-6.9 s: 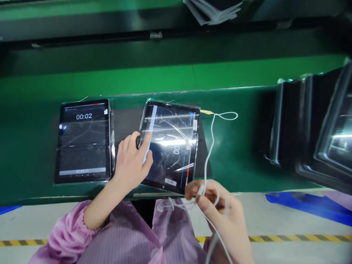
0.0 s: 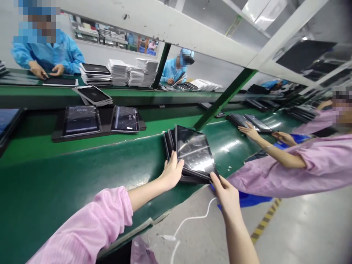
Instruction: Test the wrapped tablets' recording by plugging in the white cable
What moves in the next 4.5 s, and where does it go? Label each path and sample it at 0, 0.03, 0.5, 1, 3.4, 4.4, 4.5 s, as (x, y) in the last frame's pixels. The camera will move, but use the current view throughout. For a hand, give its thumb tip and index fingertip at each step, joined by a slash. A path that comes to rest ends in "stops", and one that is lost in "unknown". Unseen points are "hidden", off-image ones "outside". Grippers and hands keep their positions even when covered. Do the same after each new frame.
white cable with yellow plug: (193, 218) (191, 221) outside outside outside outside outside
plastic-wrapped black tablet: (195, 152) (196, 152) (137, 162) (65, 218) stops
left hand: (185, 160)/(179, 150) (183, 159)/(178, 149) (106, 195)/(110, 176) outside outside outside outside
right hand: (210, 172)/(213, 180) (211, 172)/(215, 182) (154, 218)/(154, 201) (67, 210)/(73, 205) outside outside outside

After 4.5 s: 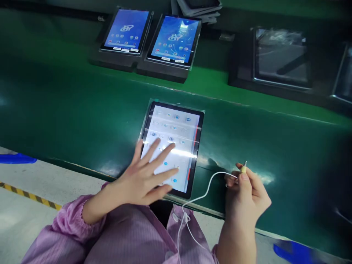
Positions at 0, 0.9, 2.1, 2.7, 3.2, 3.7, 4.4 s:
white cable with yellow plug: (206, 192) (186, 187) (171, 182) (157, 153) (153, 146) (147, 142) (156, 152)
plastic-wrapped black tablet: (171, 149) (171, 149) (171, 149) (139, 150) (138, 155) (134, 155) (141, 141)
left hand: (168, 186)/(178, 173) (130, 153)/(141, 142) (118, 105)/(125, 94) (112, 113)/(113, 94) (108, 114)/(112, 96) (103, 116)/(106, 95) (115, 118)/(117, 96)
right hand: (239, 173)/(239, 166) (216, 165)/(217, 161) (187, 149)/(190, 143) (172, 105)/(170, 108) (162, 106)/(164, 107) (154, 98)/(158, 110) (149, 175)/(151, 168)

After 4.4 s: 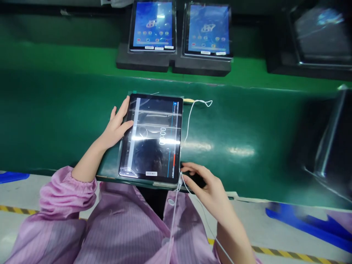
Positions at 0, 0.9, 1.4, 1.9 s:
white cable with yellow plug: (183, 150) (237, 191) (249, 233) outside
left hand: (132, 121)/(130, 96) (197, 136)/(205, 145) (205, 133)/(212, 139) outside

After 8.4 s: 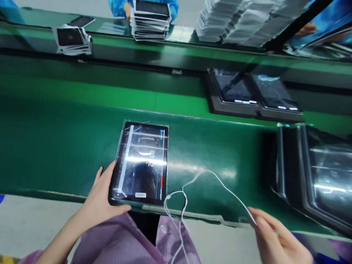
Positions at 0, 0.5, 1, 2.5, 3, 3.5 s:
white cable with yellow plug: (206, 172) (224, 204) (245, 243) hidden (194, 207) (183, 191)
plastic-wrapped black tablet: (141, 164) (142, 166) (142, 164) (205, 84) stops
plastic-wrapped black tablet: (330, 172) (330, 172) (330, 172) hidden (173, 148) (141, 169)
left hand: (126, 200)/(114, 164) (118, 171)/(120, 152) (127, 198)/(111, 162) (204, 126)/(200, 127) (159, 136)/(158, 137) (122, 154)/(118, 141)

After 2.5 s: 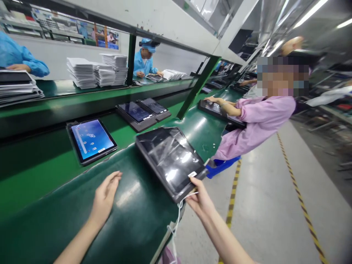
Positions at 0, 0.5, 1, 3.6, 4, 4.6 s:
white cable with yellow plug: hidden outside (139, 257) hidden hidden (167, 243)
plastic-wrapped black tablet: hidden (108, 214) outside outside stops
left hand: (117, 176)/(119, 172) (82, 223)/(87, 215) outside outside outside outside

